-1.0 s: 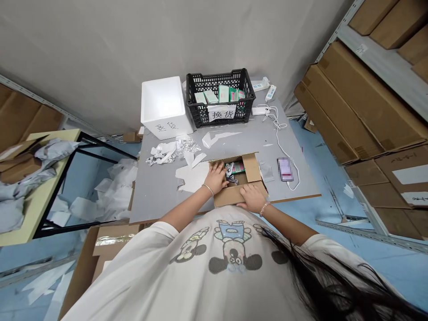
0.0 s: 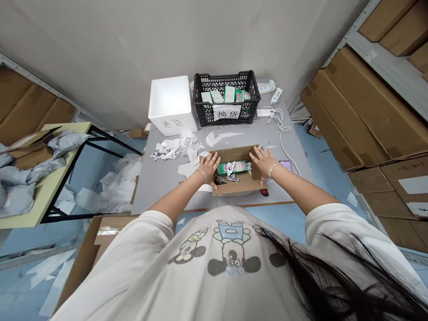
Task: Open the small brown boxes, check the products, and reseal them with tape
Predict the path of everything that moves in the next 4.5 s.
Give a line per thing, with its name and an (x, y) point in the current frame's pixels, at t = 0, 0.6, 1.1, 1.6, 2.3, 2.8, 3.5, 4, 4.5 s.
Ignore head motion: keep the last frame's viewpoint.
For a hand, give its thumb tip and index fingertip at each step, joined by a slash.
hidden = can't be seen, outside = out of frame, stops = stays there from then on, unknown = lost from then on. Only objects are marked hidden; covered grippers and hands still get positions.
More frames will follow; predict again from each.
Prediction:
small brown cardboard box: (235, 170) (236, 172) (237, 172) (237, 172) (238, 173) (235, 154) (233, 150) stops
green and white product box: (234, 167) (234, 167) (234, 167) (233, 167) (232, 165) (234, 141) (235, 178) (233, 183) (231, 183)
left hand: (218, 189)/(221, 159) (215, 190)/(221, 159) (216, 189)/(221, 161) (216, 190)/(221, 162) (216, 177)/(201, 158) (215, 158)/(202, 143) (216, 170)/(219, 164) (232, 193)/(234, 176) (228, 189)/(230, 175)
right hand: (256, 181)/(250, 154) (263, 188)/(253, 159) (232, 172)/(226, 164) (228, 172)/(225, 168) (231, 175)/(228, 163) (236, 152)/(237, 140) (235, 189)/(238, 174) (230, 191)/(232, 178) (230, 192)/(232, 178)

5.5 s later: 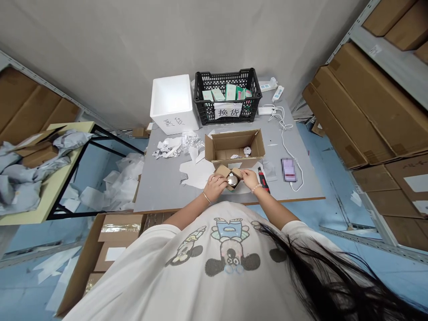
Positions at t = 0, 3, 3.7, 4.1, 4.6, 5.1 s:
light blue bottle with metal cap: (232, 179) (238, 163) (234, 170) (232, 177) (229, 185) hidden
left hand: (225, 186)/(230, 186) (235, 187)/(229, 171) (238, 188)/(232, 177) (232, 188)/(233, 174) (231, 196)/(228, 175) (233, 193)/(235, 176)
right hand: (241, 171)/(238, 175) (251, 152)/(250, 147) (229, 172)/(234, 163) (229, 180)/(231, 175) (237, 183)/(235, 174) (231, 186)/(226, 187)

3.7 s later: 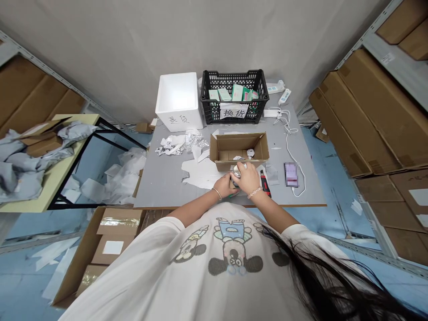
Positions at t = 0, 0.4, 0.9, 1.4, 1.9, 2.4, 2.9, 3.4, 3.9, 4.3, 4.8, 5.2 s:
green and white product box: (234, 185) (232, 185) (232, 186) (230, 186) (230, 184) (231, 185) (233, 187) (233, 187) (233, 188) (235, 181) (247, 109) (222, 51)
light blue bottle with metal cap: (237, 172) (235, 179) (231, 186) hidden hidden hidden hidden hidden hidden hidden hidden hidden
left hand: (239, 191)/(234, 179) (234, 190)/(235, 176) (233, 198)/(231, 176) (235, 195)/(238, 178) (229, 185)/(223, 171) (228, 185)/(226, 178) (231, 194)/(232, 190) (232, 195)/(233, 191) (234, 198)/(232, 192) (236, 190)/(235, 182) (215, 147)/(208, 138) (218, 160)/(210, 154)
right hand: (232, 174)/(237, 165) (231, 182)/(233, 177) (239, 185)/(238, 176) (233, 188)/(228, 188) (234, 187)/(232, 185) (233, 187)/(237, 182) (238, 189)/(237, 184) (239, 190)/(239, 187) (236, 195)/(235, 183) (238, 195)/(236, 175) (250, 109)/(263, 84) (222, 49)/(233, 28)

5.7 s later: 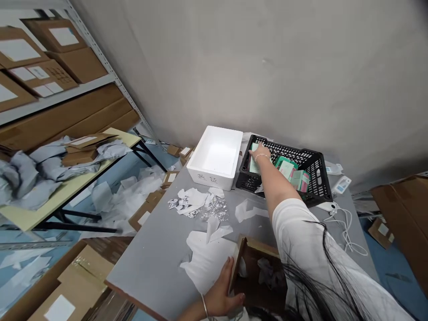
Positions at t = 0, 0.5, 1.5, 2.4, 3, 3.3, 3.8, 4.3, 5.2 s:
small brown cardboard box: (261, 276) (269, 282) (270, 266) (260, 296) (256, 282) (254, 278) (259, 283) (256, 270) (254, 254)
left hand: (241, 300)/(233, 257) (242, 299)/(238, 256) (245, 268)/(239, 256) outside/(247, 320) (217, 265)/(236, 267) (216, 256)/(229, 266) (234, 270)/(231, 260) (231, 248)/(225, 238) (225, 297)/(219, 300)
right hand: (250, 151)/(261, 145) (270, 159)/(274, 154) unknown

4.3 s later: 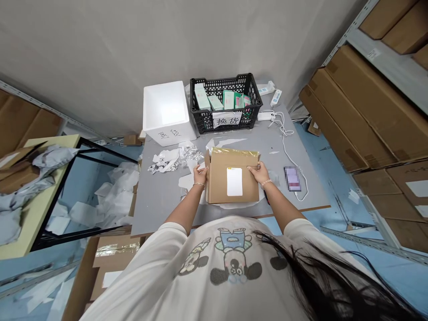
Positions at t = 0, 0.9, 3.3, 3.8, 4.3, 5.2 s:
small brown cardboard box: (233, 177) (230, 170) (230, 167) (230, 167) (230, 166) (220, 175)
left hand: (207, 168)/(202, 166) (214, 194)/(213, 199) (205, 193)/(207, 193) (218, 177)/(207, 171) (223, 177)/(220, 168) (213, 191)/(211, 182)
right hand: (248, 168)/(253, 166) (252, 189)/(254, 193) (258, 184)/(259, 173) unknown

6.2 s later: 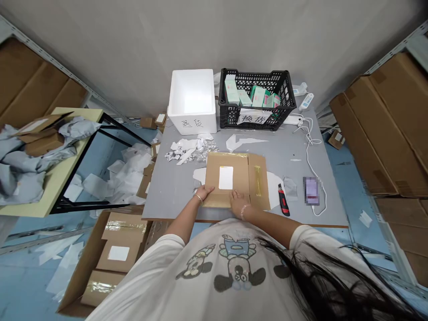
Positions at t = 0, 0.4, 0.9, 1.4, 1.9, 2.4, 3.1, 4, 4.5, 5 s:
small brown cardboard box: (236, 180) (238, 192) (235, 193) (233, 188) (224, 183) (191, 194) (161, 180) (146, 178) stops
right hand: (230, 206)/(229, 193) (242, 193)/(247, 182) (247, 193)/(257, 182) (259, 196)/(257, 195) (253, 180)/(250, 180) (224, 169)/(215, 177) (160, 171)/(162, 173) (204, 181)/(205, 181) (185, 180)/(187, 179) (152, 206)/(152, 205)

